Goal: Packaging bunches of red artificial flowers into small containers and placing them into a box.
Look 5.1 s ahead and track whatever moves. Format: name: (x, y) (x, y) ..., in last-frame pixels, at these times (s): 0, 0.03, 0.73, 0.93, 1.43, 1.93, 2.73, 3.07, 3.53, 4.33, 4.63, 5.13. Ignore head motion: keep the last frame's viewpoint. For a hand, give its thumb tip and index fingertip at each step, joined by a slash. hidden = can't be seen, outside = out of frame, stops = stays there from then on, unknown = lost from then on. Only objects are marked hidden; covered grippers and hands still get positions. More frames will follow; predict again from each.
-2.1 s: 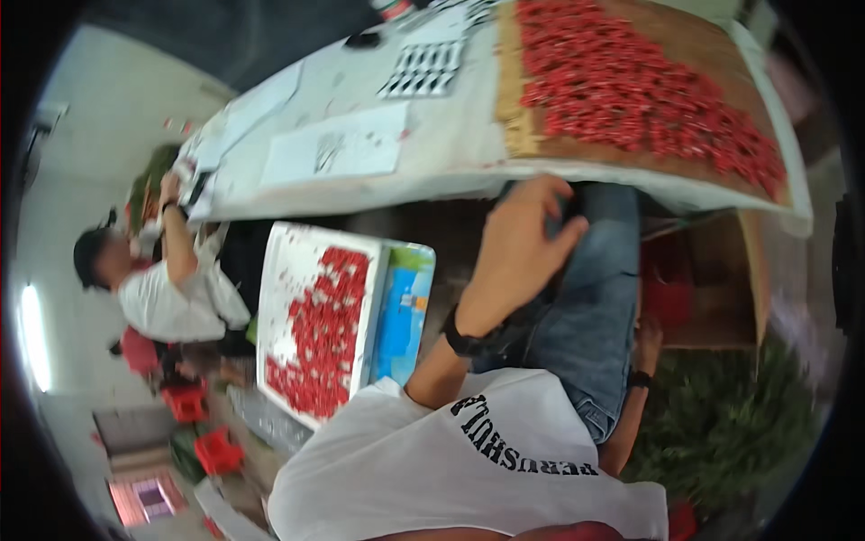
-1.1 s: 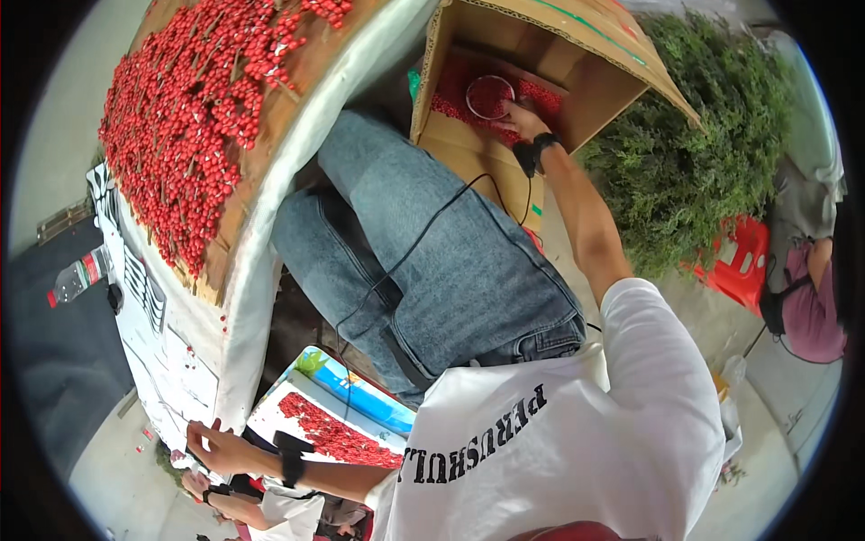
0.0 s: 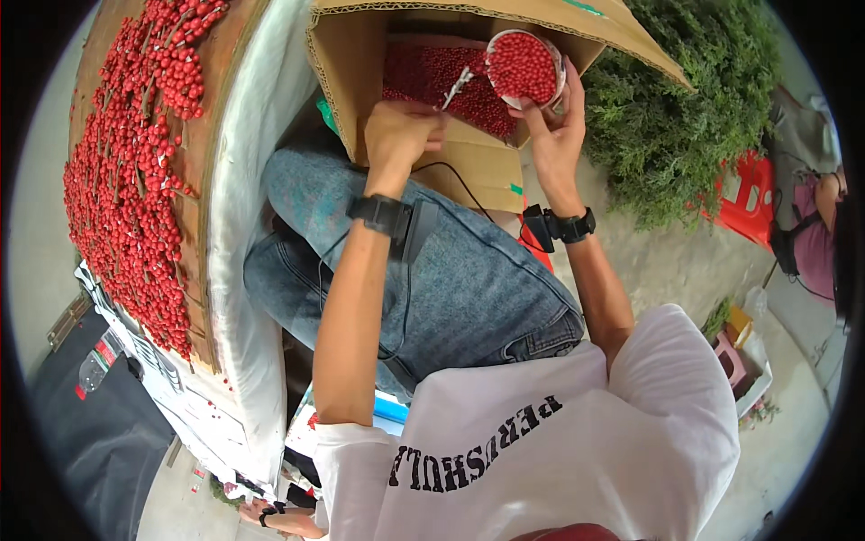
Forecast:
small white ceramic bowl with blue pattern: (523, 68) (522, 68) (492, 61) (506, 66) (480, 78) (473, 79) (471, 64) (493, 60) (476, 66) (500, 73) (471, 51) (493, 67)
artificial berry sprig: (458, 85) (455, 81) (447, 71) (448, 69) (445, 68) (423, 65) (437, 68) (442, 69) (440, 70) (452, 63) stops
left hand: (444, 114)/(438, 115) (446, 110)/(440, 111) (446, 92)/(447, 93) (445, 92)/(439, 95) (445, 93)/(436, 92) (426, 89)/(425, 88) (440, 114)/(445, 93) (446, 98)/(445, 88) (448, 90)/(442, 92) (451, 83)/(442, 102) (434, 85)/(432, 95) (443, 84)/(434, 89)
right hand: (528, 99)/(566, 59) (526, 100)/(564, 59) (497, 92)/(527, 48) (501, 91)/(532, 61) (484, 92)/(487, 67) (487, 102)/(484, 85) (476, 101)/(502, 53) (489, 82)/(511, 51) (472, 75)/(472, 55) (508, 105)/(534, 70) (473, 93)/(500, 48) (484, 80)/(506, 56)

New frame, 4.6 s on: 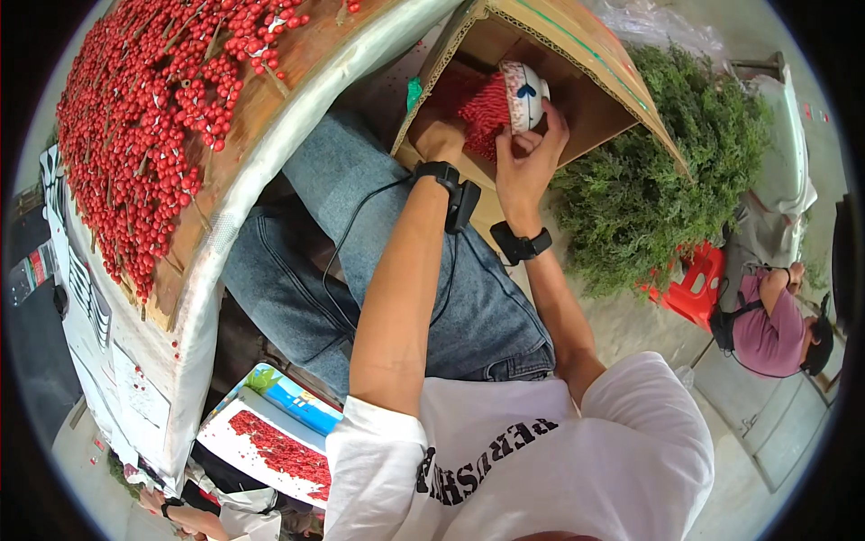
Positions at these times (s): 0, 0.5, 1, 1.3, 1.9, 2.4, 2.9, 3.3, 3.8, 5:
small white ceramic bowl with blue pattern: (522, 96) (510, 117) (481, 130) (510, 131) (520, 95) (511, 125) (478, 130) (498, 131) (513, 116) (491, 133)
left hand: (458, 114)/(449, 123) (463, 116)/(451, 118) (464, 115)/(464, 122) (464, 111)/(468, 116) (454, 116)/(457, 115) (460, 115)/(466, 122) (460, 115)/(464, 121) (452, 117)/(455, 120) (446, 122)/(442, 129) (453, 120)/(456, 123)
right hand: (508, 131)/(547, 102) (498, 126)/(525, 111) (478, 126)/(471, 123) (523, 150)/(525, 140) (515, 123)/(548, 98) (507, 134)/(532, 121) (467, 119)/(460, 109) (502, 154)/(512, 136) (502, 143)/(539, 120) (499, 151)/(504, 142)

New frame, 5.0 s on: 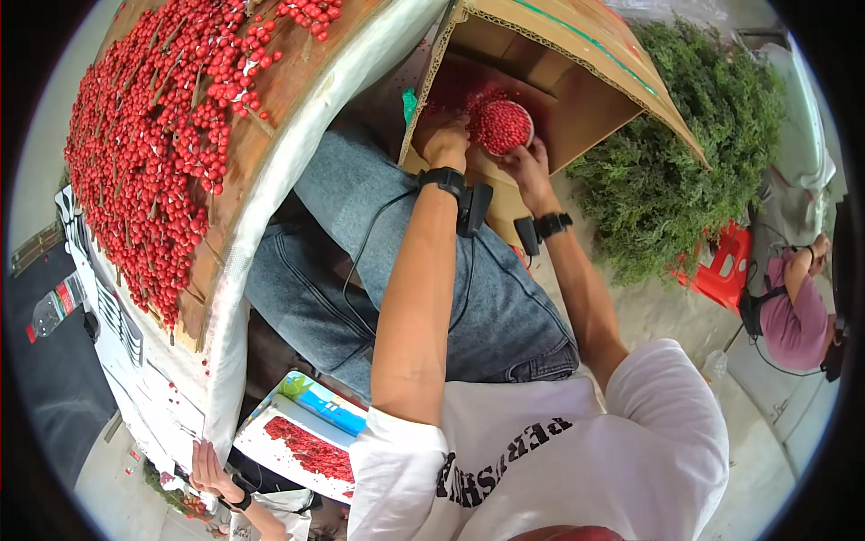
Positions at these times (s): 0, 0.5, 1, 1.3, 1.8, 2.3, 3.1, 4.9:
small white ceramic bowl with blue pattern: (504, 127) (526, 114) (504, 150) (491, 156) (488, 155) (488, 155) (487, 156) hidden
artificial berry sprig: (476, 104) (481, 98) (486, 92) (499, 92) (529, 104) (510, 77) outside hidden
left hand: (464, 118)/(467, 121) (452, 119)/(453, 118) (464, 109)/(462, 112) (483, 115)/(474, 118) (492, 141)/(489, 138) (445, 149)/(439, 141) outside (496, 161)/(479, 99)
right hand: (514, 145)/(519, 135) (516, 146)/(553, 123) (502, 165)/(526, 150) (497, 167)/(507, 160) (492, 169)/(505, 160) stops

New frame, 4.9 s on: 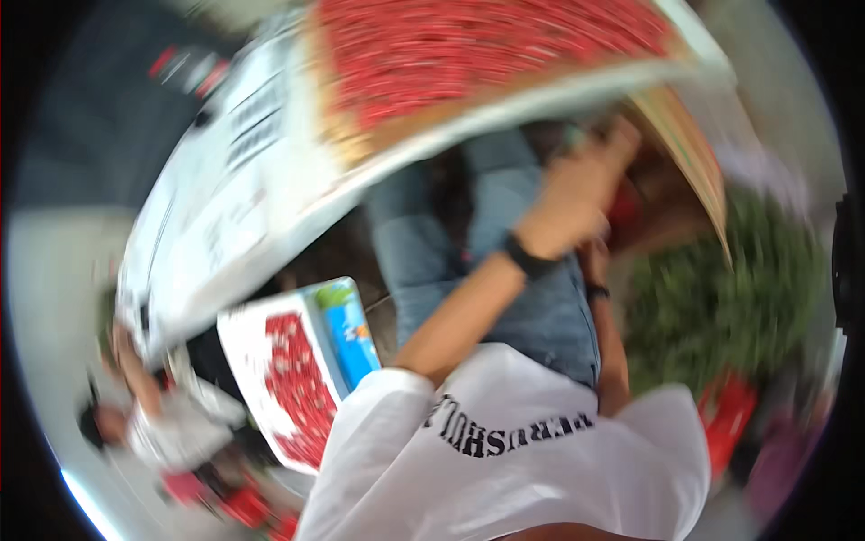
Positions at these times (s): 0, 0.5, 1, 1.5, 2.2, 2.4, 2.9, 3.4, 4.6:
small white ceramic bowl with blue pattern: hidden hidden (607, 210) (623, 202) (593, 191) (572, 194) (619, 217) (622, 198) (595, 196)
artificial berry sprig: hidden hidden (204, 253) (293, 221) (496, 173) (558, 172) (608, 183) hidden (588, 175)
left hand: (609, 184)/(614, 145) (657, 205)/(639, 202) (226, 261)/(223, 267) (213, 279)/(212, 277) (479, 207)/(474, 204) (543, 207)/(536, 202) (594, 199)/(590, 193) (573, 176)/(575, 184) (576, 178)/(576, 182)
right hand: (581, 238)/(588, 230) (594, 231)/(592, 231) (602, 220)/(597, 222) (609, 216)/(620, 212) (584, 187)/(596, 183) (574, 186)/(576, 180) (620, 235)/(632, 227) (610, 215)/(641, 206) (588, 200)/(599, 186)

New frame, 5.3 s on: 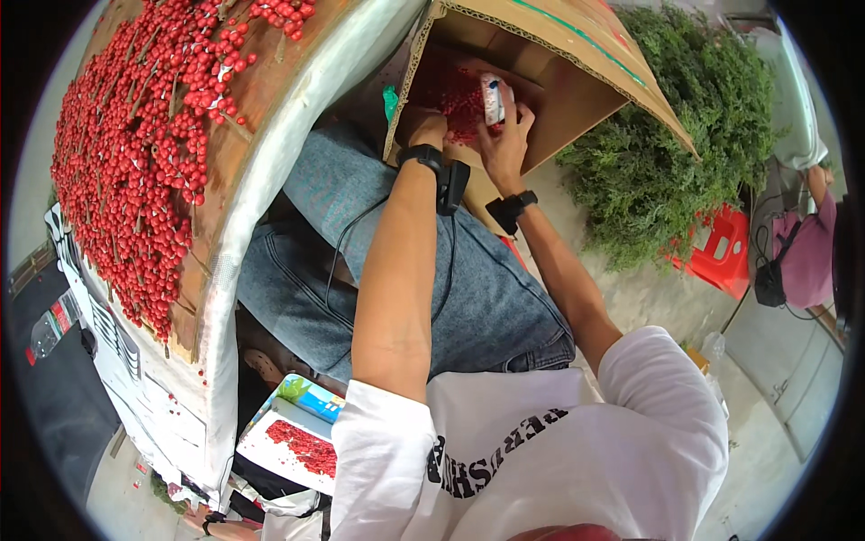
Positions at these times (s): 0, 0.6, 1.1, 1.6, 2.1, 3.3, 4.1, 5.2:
small white ceramic bowl with blue pattern: (492, 100) (461, 110) (487, 123) (497, 96) (466, 121) (485, 91) (494, 125) (454, 141)
artificial berry sprig: (459, 101) (454, 88) (457, 91) (449, 100) (443, 103) (454, 104) (459, 97) (524, 89)
left hand: (436, 118)/(439, 119) (437, 108)/(440, 110) (436, 111)/(437, 110) (431, 113)/(439, 116) (434, 118)/(439, 116) (441, 117)/(450, 117) (439, 99)/(454, 110) (488, 113)/(488, 114)
right hand: (481, 123)/(504, 88) (451, 101)/(450, 87) (482, 143)/(508, 113) (485, 111)/(512, 84) (451, 112)/(442, 106) (474, 96)/(487, 82) (497, 146)/(512, 120) (466, 154)/(480, 139)

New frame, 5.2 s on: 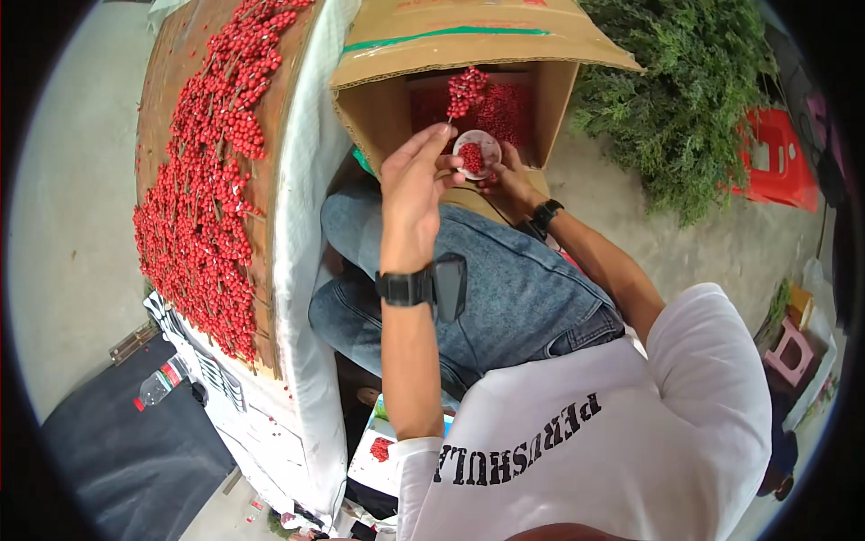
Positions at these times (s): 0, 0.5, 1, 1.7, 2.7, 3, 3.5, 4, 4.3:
small white ceramic bowl with blue pattern: (476, 154) (467, 151) (488, 136) (486, 131) (490, 128) (493, 114) (514, 93) (509, 94) (495, 94)
artificial berry sprig: (465, 93) (482, 118) (479, 134) (132, 150) hidden hidden hidden hidden hidden
artificial berry sprig: hidden hidden hidden hidden hidden hidden (295, 454) (303, 425) (313, 393)
left hand: (442, 129)/(449, 128) (437, 172)/(451, 167) (439, 205)/(423, 196) (131, 183)/(133, 187) (156, 173)/(154, 185) (166, 323)/(162, 317) (309, 457)/(304, 465) (293, 473)/(292, 475) (318, 415)/(321, 407)
right hand: (489, 162)/(499, 143) (472, 158)/(478, 139) (494, 142)/(497, 149) (490, 141)/(486, 150) (499, 136)/(486, 146) (508, 139)/(492, 136) (503, 90)/(500, 84) (496, 107)/(528, 87) (481, 105)/(499, 88)

